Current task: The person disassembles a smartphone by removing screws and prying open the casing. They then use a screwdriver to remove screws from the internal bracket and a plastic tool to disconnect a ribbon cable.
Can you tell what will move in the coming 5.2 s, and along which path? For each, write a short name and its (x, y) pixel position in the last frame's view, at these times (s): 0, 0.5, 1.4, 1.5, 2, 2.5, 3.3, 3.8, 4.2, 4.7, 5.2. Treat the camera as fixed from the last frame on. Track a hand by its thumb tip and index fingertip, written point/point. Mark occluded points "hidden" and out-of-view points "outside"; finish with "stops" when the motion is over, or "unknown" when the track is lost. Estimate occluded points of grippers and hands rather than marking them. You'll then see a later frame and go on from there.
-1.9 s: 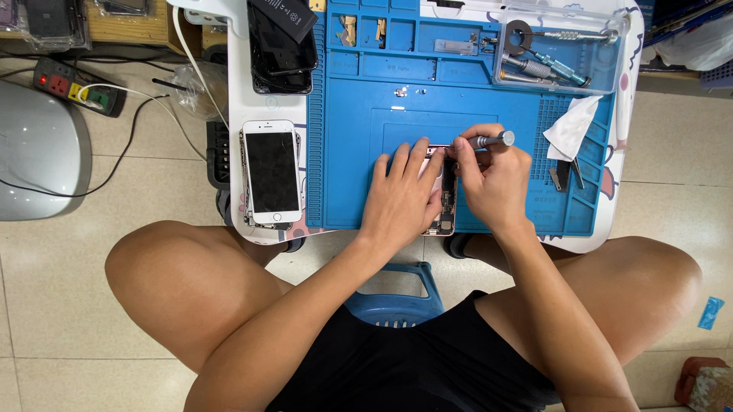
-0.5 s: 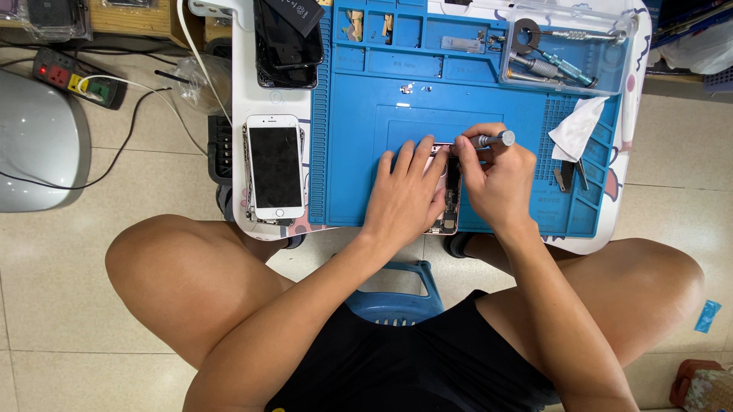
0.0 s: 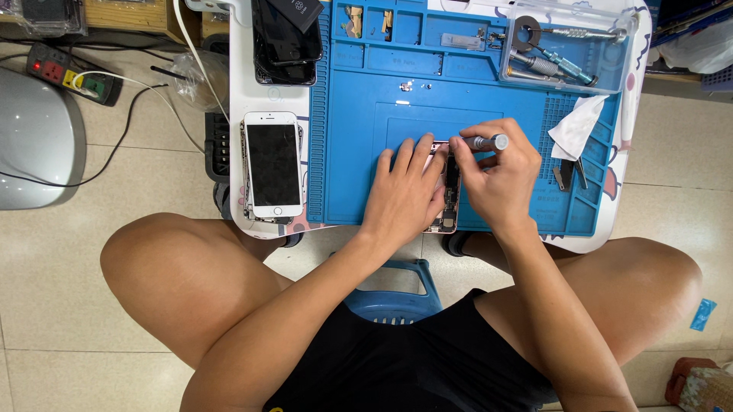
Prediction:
right hand: (457, 134)/(464, 134) (458, 137)/(494, 111) (466, 124)/(464, 123) (472, 124)/(462, 124) (465, 124)/(458, 121) (462, 123)/(459, 119) (462, 131)/(464, 121) (454, 129)/(466, 128) (460, 130)/(469, 127) (460, 127)/(471, 123) (460, 132)/(475, 121)

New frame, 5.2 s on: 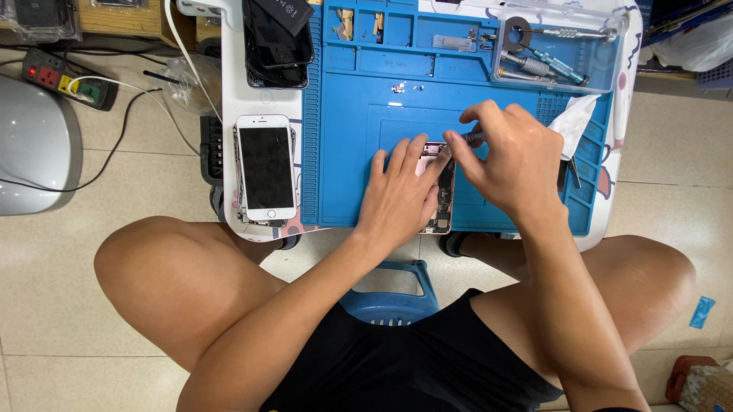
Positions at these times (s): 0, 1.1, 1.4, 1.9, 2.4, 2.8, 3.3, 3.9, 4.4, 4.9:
gray precision screwdriver: (473, 138) (477, 174) (461, 189) (461, 188) (460, 185) (459, 183) (464, 177) (463, 182) (466, 177) (472, 172)
right hand: (452, 132)/(467, 121) (463, 169)/(462, 155) (453, 173)/(448, 158) stops

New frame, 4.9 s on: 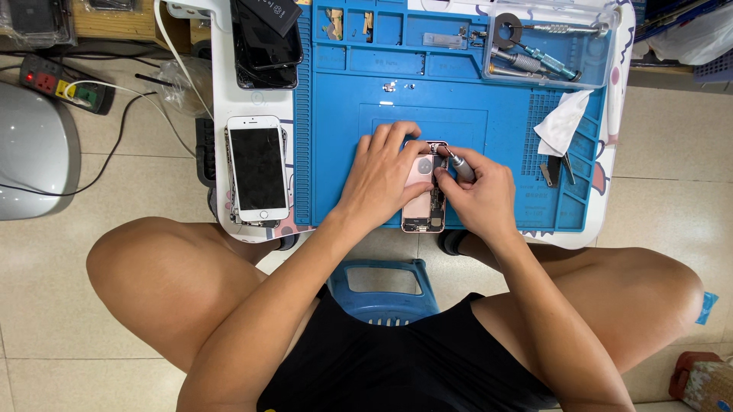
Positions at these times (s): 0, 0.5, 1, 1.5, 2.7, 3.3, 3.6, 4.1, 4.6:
gray precision screwdriver: (463, 169) (497, 144) (503, 138) (501, 134) (431, 152) stops
left hand: (426, 187)/(424, 153) (425, 185)/(413, 142) (421, 178)/(405, 143) (415, 177)/(407, 144) (410, 181)/(405, 132) stops
right hand: (442, 175)/(440, 154) (493, 150)/(502, 134) (500, 134)/(491, 133) (487, 127)/(485, 128) (423, 161)/(428, 150) (431, 154)/(428, 149) (429, 156)/(428, 151) (426, 155)/(429, 147) (424, 161)/(428, 152)

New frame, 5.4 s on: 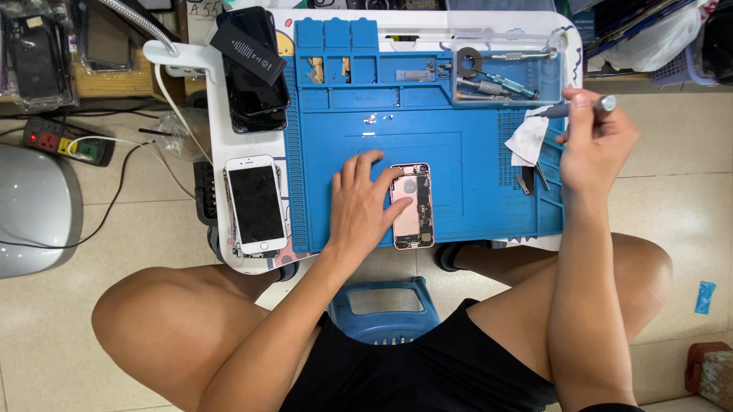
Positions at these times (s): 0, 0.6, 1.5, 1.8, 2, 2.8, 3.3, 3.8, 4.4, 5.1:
gray precision screwdriver: (567, 109) (508, 72) stops
white tissue: (528, 137) (528, 137) (528, 137) (529, 135) (532, 136) (531, 132) (543, 125) (529, 56) stops
curved metal tweezers: (539, 173) (539, 173) (539, 173) (539, 173) (539, 173) (539, 173) (539, 173) (539, 173) (532, 139) (428, 180)
left hand: (408, 199)/(397, 173) (408, 201)/(398, 178) (402, 209)/(425, 204) (405, 209)/(416, 207) (413, 214)/(415, 207) (418, 214)/(412, 209) (421, 213)/(413, 208) (422, 214)/(412, 208) (415, 223)/(413, 208) (415, 227)/(410, 210)
right hand: (582, 96)/(567, 94) (522, 77)/(515, 67) (548, 159)/(547, 157) (531, 164)/(538, 156) (546, 162)/(545, 163) (533, 141)/(537, 143) (562, 130)/(563, 134) (569, 66)/(573, 65) (533, 150)/(532, 144) (417, 178)/(421, 175)

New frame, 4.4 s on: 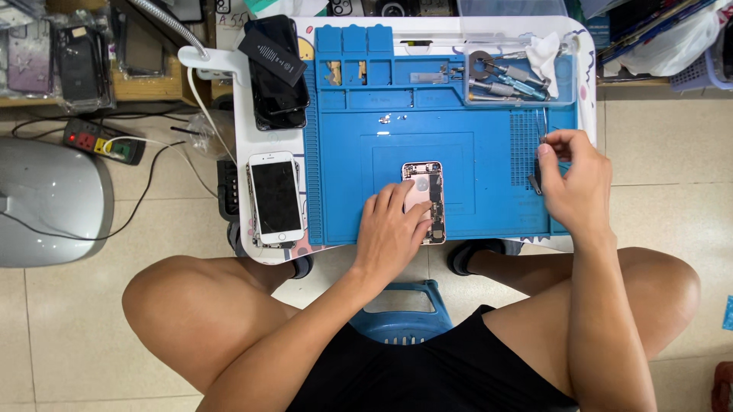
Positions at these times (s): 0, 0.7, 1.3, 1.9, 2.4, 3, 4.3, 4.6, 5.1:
curved metal tweezers: (545, 137) (442, 177) (442, 179) (437, 170) (435, 167) (448, 160) (428, 169) (430, 170) (454, 170)
left hand: (428, 219)/(427, 204) (428, 223)/(424, 206) (428, 223)/(424, 205) (428, 222)/(425, 203) (428, 222)/(425, 204) (427, 222)/(424, 204) (429, 222)/(421, 203) (429, 223)/(422, 203) (434, 243)/(424, 204)
right hand: (546, 148)/(545, 142) (432, 175)/(436, 172) (432, 174)/(435, 174) (434, 165)/(433, 166) (429, 162)/(429, 164) (441, 161)/(439, 155) (424, 173)/(427, 167) (424, 173)/(426, 169) (441, 175)/(442, 171)

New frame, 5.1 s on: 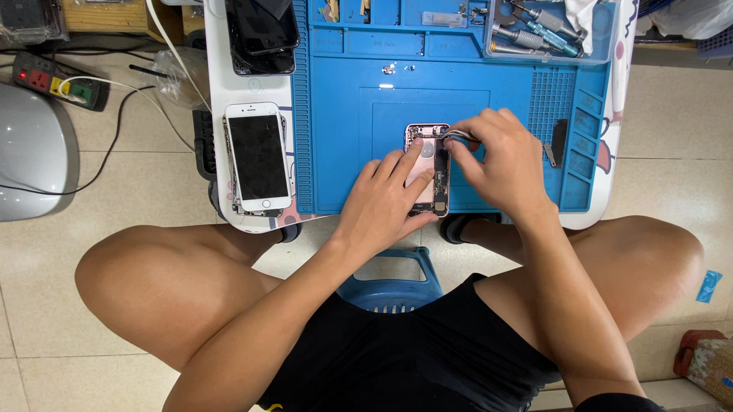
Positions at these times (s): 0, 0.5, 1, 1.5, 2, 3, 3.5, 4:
opened pink smartphone housing: (427, 171) (429, 170) (430, 171) (405, 178) stops
curved metal tweezers: (467, 136) (499, 172) (463, 197) hidden hidden (442, 187) stops
left hand: (437, 217)/(429, 174) (431, 227)/(435, 167) (417, 236)/(459, 161) (398, 218)/(406, 148) (396, 179)/(396, 164) (415, 173)/(411, 174) stops
right hand: (452, 141)/(454, 136) (506, 176)/(487, 172) (414, 221)/(459, 193) (405, 218)/(435, 178) (433, 215)/(434, 165) (434, 185)/(435, 185) (438, 187)/(436, 184) (439, 190)/(433, 186)

